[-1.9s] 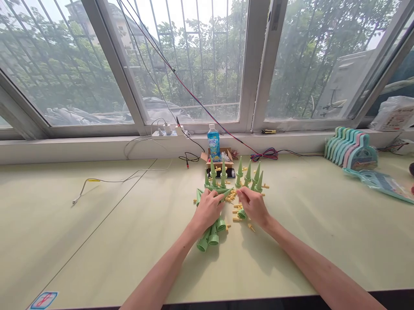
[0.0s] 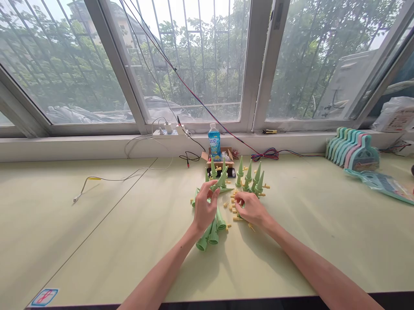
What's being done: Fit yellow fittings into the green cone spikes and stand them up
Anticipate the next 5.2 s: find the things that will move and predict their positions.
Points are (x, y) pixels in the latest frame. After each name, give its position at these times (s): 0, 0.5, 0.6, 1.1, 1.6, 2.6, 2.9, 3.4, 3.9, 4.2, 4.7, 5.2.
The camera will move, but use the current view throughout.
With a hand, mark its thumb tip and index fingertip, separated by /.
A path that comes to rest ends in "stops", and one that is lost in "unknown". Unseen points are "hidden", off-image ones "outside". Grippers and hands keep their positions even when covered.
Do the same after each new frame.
green cone spike: (222, 180) (222, 180) (222, 180) (228, 194) (230, 196) (227, 198) (226, 198) (225, 197) (224, 194) (226, 198) stops
small yellow fitting: hidden hidden hidden (233, 204) (233, 205) (231, 202) (231, 202) (230, 201) (231, 197) stops
left hand: (219, 189)/(219, 183) (221, 190)/(220, 183) (224, 191)/(224, 187) (233, 201)/(230, 199) (234, 204)/(231, 203) (230, 197)/(228, 203) (230, 197)/(227, 203) (228, 194)/(226, 201) (226, 193)/(226, 200) (229, 197)/(227, 201) (231, 199)/(227, 203) (231, 203)/(227, 203)
right hand: (239, 203)/(238, 206) (237, 206)/(237, 207) (237, 206)/(236, 206) (235, 206)/(235, 208) (235, 208)/(234, 209) (234, 209)/(235, 211) (235, 208)/(234, 212) (233, 204)/(231, 206) (235, 196)/(231, 199) stops

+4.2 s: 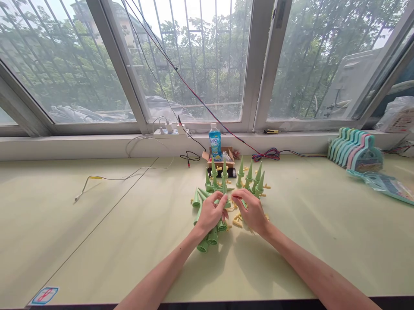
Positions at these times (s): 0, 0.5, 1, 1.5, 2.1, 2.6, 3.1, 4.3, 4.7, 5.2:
left hand: (230, 197)/(228, 201) (231, 199)/(228, 203) (232, 203)/(228, 204) (235, 207)/(231, 203) (234, 205)/(228, 205) (234, 205)/(229, 205) (229, 198)/(223, 199) (229, 197)/(230, 197) (228, 200)/(230, 198) (225, 195)/(226, 194)

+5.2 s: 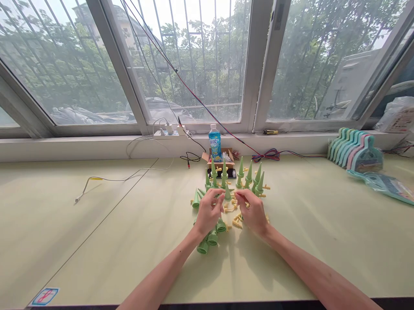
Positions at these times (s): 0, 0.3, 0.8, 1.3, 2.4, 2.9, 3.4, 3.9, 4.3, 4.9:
green cone spike: (227, 193) (227, 197) (227, 199) (227, 202) (225, 199) (226, 200) (229, 200) (229, 196) (228, 199) (229, 195)
left hand: (225, 195)/(226, 195) (223, 193)/(226, 198) (226, 195)/(227, 195) (228, 201)/(229, 196) (220, 191)/(226, 216) (222, 193)/(227, 216) (227, 197)/(222, 212) (231, 204)/(231, 202) (227, 204)/(234, 197) (224, 193)/(225, 196)

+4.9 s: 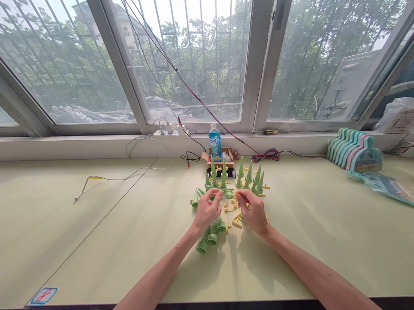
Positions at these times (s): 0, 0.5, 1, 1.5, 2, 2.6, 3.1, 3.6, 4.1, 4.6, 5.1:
green cone spike: (229, 195) (228, 202) (229, 206) (227, 203) (228, 197) (226, 200) (227, 200) (229, 200) (228, 196) stops
left hand: (224, 192)/(225, 195) (228, 195)/(228, 199) (229, 200)/(229, 194) (229, 201)/(231, 200) (220, 192)/(223, 205) (223, 192)/(228, 213) (224, 194)/(226, 213) (227, 199)/(227, 213) (231, 204)/(232, 202) (227, 202)/(234, 193) (226, 193)/(228, 194)

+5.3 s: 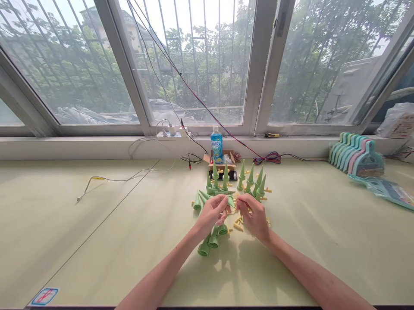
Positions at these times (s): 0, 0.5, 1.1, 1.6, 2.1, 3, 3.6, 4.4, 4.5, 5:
left hand: (229, 198)/(232, 204) (230, 201)/(227, 200) (231, 206)/(230, 200) (230, 203)/(229, 192) (223, 192)/(226, 201) (229, 198)/(232, 202) (233, 210)/(235, 197) (231, 204)/(231, 190) (231, 203)/(232, 197) (229, 204)/(234, 201)

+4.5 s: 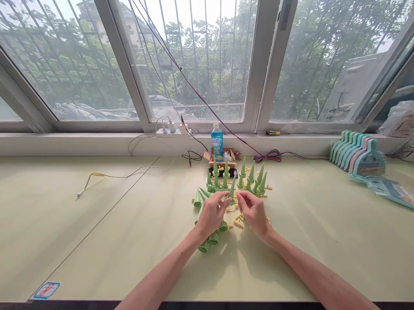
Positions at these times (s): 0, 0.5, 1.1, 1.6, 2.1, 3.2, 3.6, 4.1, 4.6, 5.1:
green cone spike: (232, 194) (231, 197) (229, 197) (229, 197) (228, 197) (220, 190) (219, 193) (223, 198) (225, 199) (217, 199)
small yellow fitting: (237, 195) (236, 197) (236, 197) (235, 196) (234, 197) (235, 196) (229, 200) (233, 205) (236, 202) (234, 201)
left hand: (231, 200)/(232, 195) (229, 201)/(234, 199) (231, 201)/(231, 202) (233, 201)/(233, 201) (231, 200)/(234, 200) (227, 196)/(225, 199) (225, 197)/(223, 201) (225, 200)/(223, 207) (226, 204)/(225, 208) (226, 197)/(223, 195)
right hand: (238, 196)/(237, 201) (236, 198)/(235, 204) (236, 199)/(235, 204) (235, 201)/(234, 205) (234, 201)/(233, 205) (237, 197)/(234, 201) (231, 206)/(226, 207) (240, 206)/(235, 212) (243, 203)/(237, 207) (239, 204)/(234, 202)

